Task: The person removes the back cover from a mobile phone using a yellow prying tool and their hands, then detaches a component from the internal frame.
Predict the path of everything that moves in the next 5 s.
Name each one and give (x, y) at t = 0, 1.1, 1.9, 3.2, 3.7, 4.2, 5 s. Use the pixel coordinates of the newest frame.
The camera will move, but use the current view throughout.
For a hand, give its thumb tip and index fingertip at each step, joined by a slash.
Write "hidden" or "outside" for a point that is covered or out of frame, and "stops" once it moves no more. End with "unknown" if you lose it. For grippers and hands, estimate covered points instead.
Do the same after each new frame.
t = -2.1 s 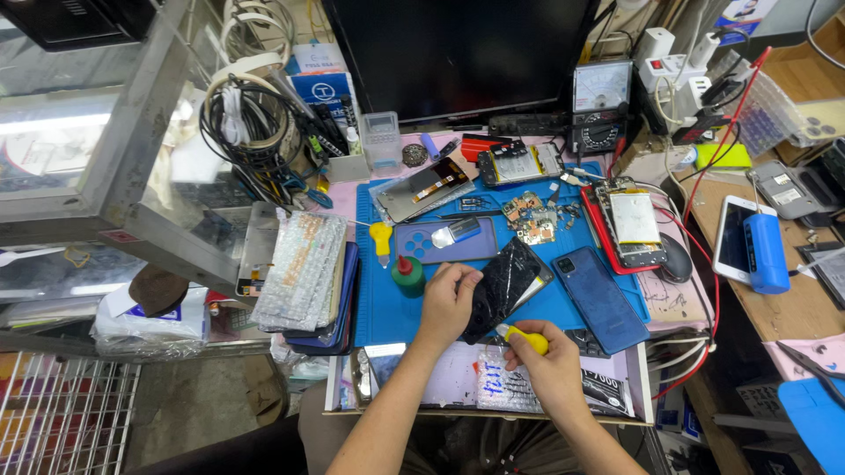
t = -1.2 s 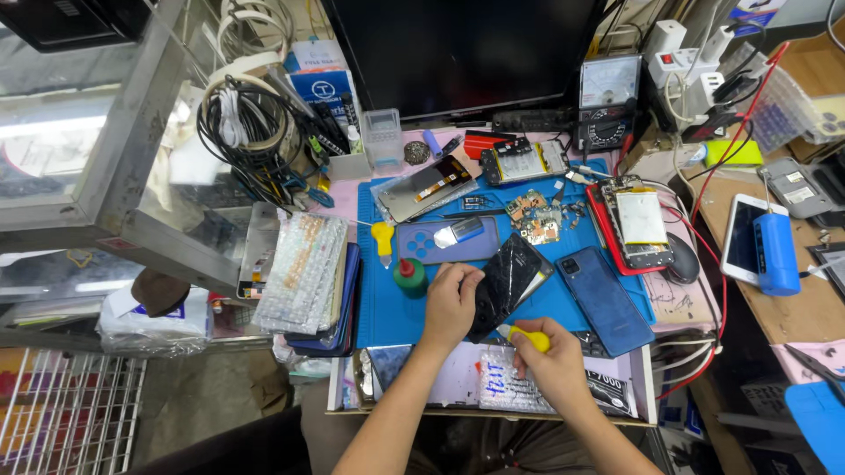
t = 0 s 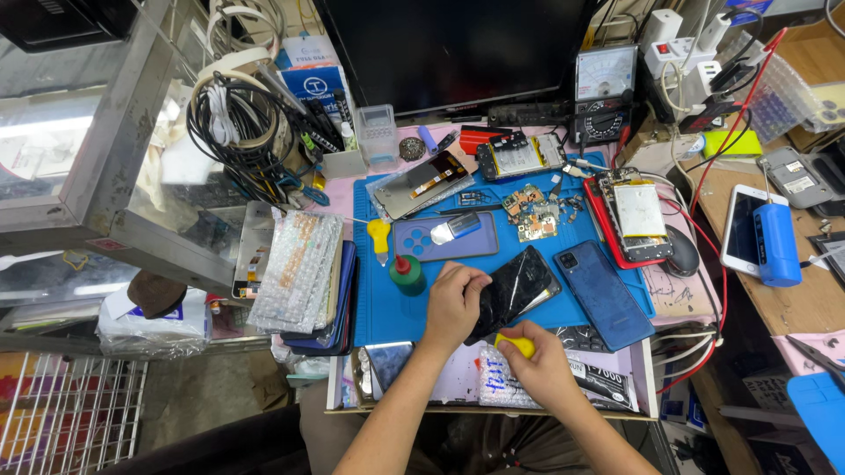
black phone with loose back cover: (511, 294) (513, 299) (519, 324) (503, 340) (512, 339) (510, 338) (507, 320)
yellow prying tool: (515, 344) (510, 348) (584, 347) (540, 368) (536, 369) (536, 367) (535, 352)
left hand: (484, 276)/(482, 279) (487, 281)/(485, 284) (496, 319)/(489, 316) (515, 328)/(494, 274) (510, 330)/(487, 278) (504, 331)/(482, 280) (527, 313)/(483, 264)
right hand: (501, 344)/(501, 338) (496, 349)/(502, 345) (607, 316)/(578, 339) (518, 353)/(513, 340) (518, 355)/(517, 340) (515, 351)/(518, 340) (517, 339)/(517, 315)

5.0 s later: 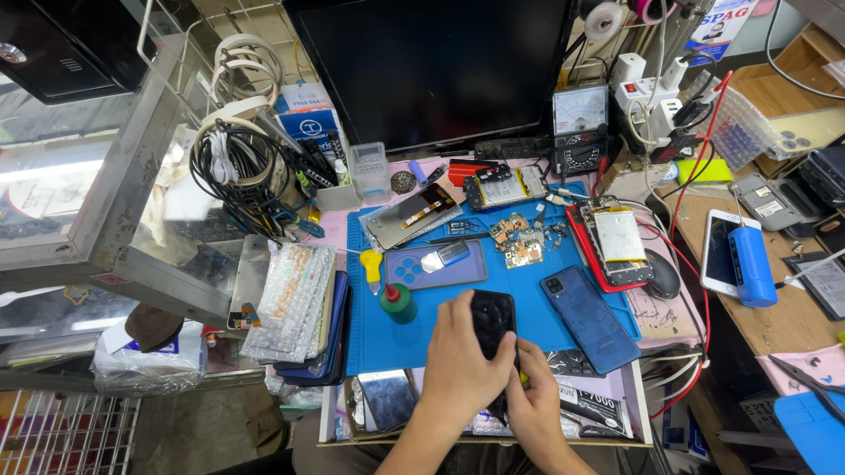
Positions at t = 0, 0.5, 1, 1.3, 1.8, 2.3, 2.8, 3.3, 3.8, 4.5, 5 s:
black phone with loose back cover: (494, 346) (483, 360) (503, 370) (500, 375) (496, 376) (493, 377) (496, 372) (489, 362) stops
yellow prying tool: (523, 377) (507, 385) (549, 372) (539, 367) (530, 368) (530, 365) (528, 358) (520, 374) (511, 385) (514, 384) (519, 390)
left hand: (511, 338)/(467, 291) (489, 348)/(470, 308) (515, 362)/(499, 316) (511, 363)/(493, 318) (507, 370)/(497, 322) (509, 370)/(497, 324) (510, 368)/(497, 322) (498, 377)/(504, 330) (496, 380)/(505, 337) (488, 384)/(503, 340) (490, 384)/(505, 341)
right hand: (505, 364)/(504, 340) (487, 382)/(484, 365) (543, 378)/(548, 353) (534, 369)/(535, 355) (525, 364)/(526, 363) (521, 359)/(524, 358) (518, 348)/(519, 349) (519, 374)/(522, 354) (510, 377)/(500, 387) (511, 375)/(504, 385) (520, 380)/(508, 389)

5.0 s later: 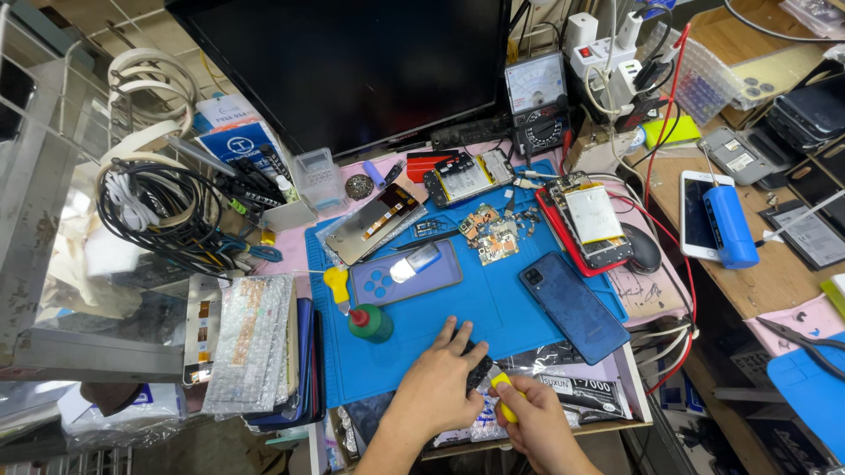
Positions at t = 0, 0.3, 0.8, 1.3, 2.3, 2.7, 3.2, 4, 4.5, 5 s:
black phone with loose back cover: (466, 376) (465, 374) (461, 377) (448, 352) stops
yellow prying tool: (504, 393) (502, 386) (502, 380) (499, 385) (506, 392) (505, 393) (512, 387) (526, 397) (519, 400) (510, 389)
left hand: (470, 398)/(481, 348) (471, 398)/(479, 348) (467, 397)/(479, 347) (475, 383)/(459, 300) (490, 377)/(484, 327) (494, 374)/(485, 326) stops
right hand: (504, 383)/(493, 394) (499, 377)/(490, 390) (500, 372)/(492, 384) (502, 375)/(487, 377) (502, 381)/(491, 380) (505, 382)/(494, 377) (510, 375)/(498, 373) (528, 386)/(512, 378) (521, 387)/(504, 376) (513, 376)/(504, 366)

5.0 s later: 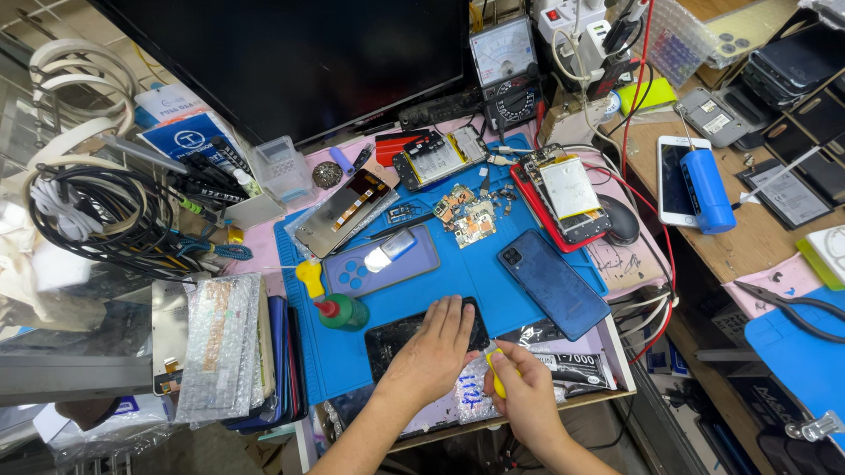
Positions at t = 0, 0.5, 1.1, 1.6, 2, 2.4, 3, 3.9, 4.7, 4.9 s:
green squeeze bottle with red nozzle: (342, 311) (342, 311) (340, 315) (425, 306) (457, 296) (463, 294) (427, 296) (324, 325) stops
left hand: (479, 355)/(465, 306) (479, 354)/(465, 306) (359, 333)/(304, 311) (422, 329)/(450, 306) (464, 327)/(480, 307) (469, 329)/(485, 310) (423, 312)/(442, 292) (343, 352)/(291, 337) (470, 369)/(454, 307) (471, 364)/(457, 308)
right hand: (497, 356)/(488, 347) (495, 346)/(485, 351) (494, 350)/(486, 358) (493, 348)/(486, 357) (493, 349)/(484, 355) (493, 349)/(485, 357) (493, 350)/(486, 357) (494, 358)/(486, 363) stops

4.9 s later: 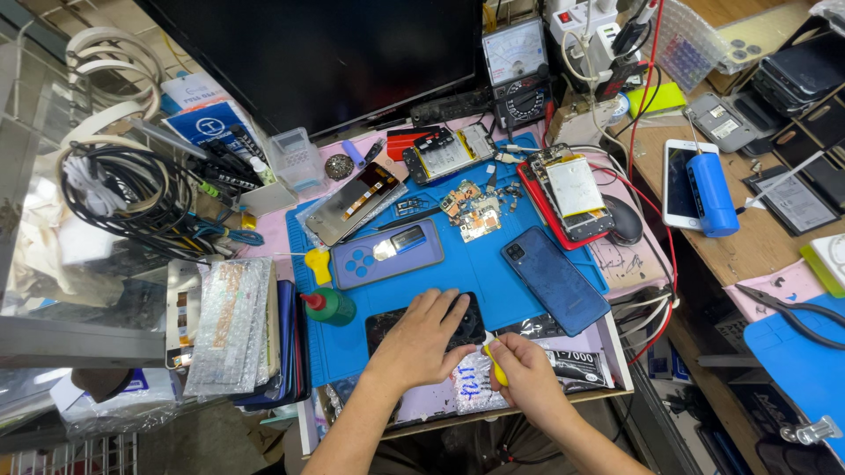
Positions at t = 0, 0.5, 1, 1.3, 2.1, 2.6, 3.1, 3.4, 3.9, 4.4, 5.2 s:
yellow prying tool: (495, 359) (525, 349) (509, 378) (503, 371) (498, 351) (493, 371) (492, 368) (492, 365) (494, 369) (489, 367) (497, 367)
left hand: (474, 351)/(463, 296) (473, 358)/(464, 302) (473, 357)/(463, 305) (472, 359)/(462, 306) (469, 361)/(462, 307) (467, 377)/(467, 311) (475, 370)/(464, 313) (475, 371)/(464, 313) (476, 369)/(462, 311) (473, 369)/(462, 310) (463, 368)/(446, 299)
right hand: (493, 343)/(484, 354) (522, 330)/(517, 350) (504, 361)/(501, 379) (499, 352)/(491, 368) (495, 336)/(490, 349) (490, 353)/(480, 360) (492, 350)/(481, 356) (491, 346)/(480, 354) (497, 350)/(482, 352) (490, 344)/(476, 355) (503, 346)/(490, 358)

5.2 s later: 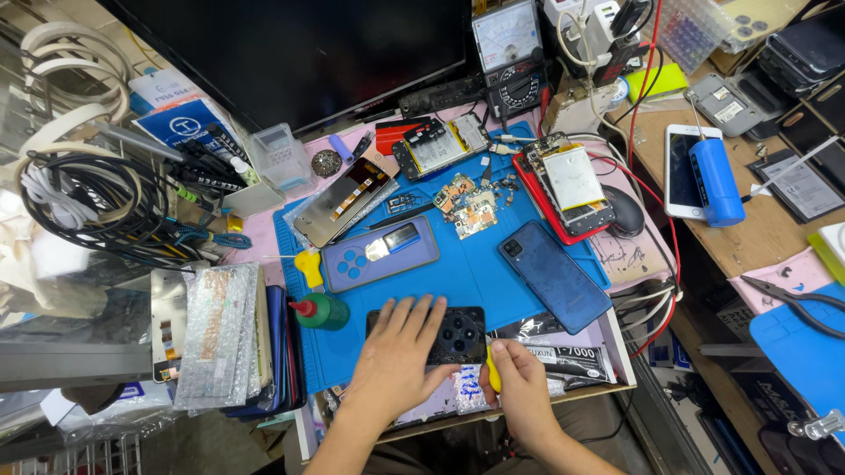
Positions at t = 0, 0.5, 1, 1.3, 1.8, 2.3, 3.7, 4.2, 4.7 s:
black phone with loose back cover: (426, 335) (423, 333) (436, 321) (427, 325) (420, 332) (419, 334) (447, 299) (448, 296) (456, 297)
yellow prying tool: (492, 365) (489, 372) (480, 391) (449, 426) (504, 351) (494, 353) (490, 347) (479, 341) (475, 346)
left hand: (457, 370)/(438, 300) (431, 370)/(435, 366) (470, 359)/(445, 355) (451, 351)/(426, 341) (436, 369)/(412, 333) (440, 384)/(387, 340) (420, 359)/(415, 292) (423, 358)/(417, 289) (418, 348)/(413, 284)
right hand: (499, 344)/(486, 357) (497, 350)/(484, 358) (493, 378)/(484, 362) (447, 410)/(438, 398) (487, 355)/(488, 340) (480, 358)/(478, 346) (474, 346)/(473, 334) (466, 343)/(467, 332) (458, 345)/(466, 338)

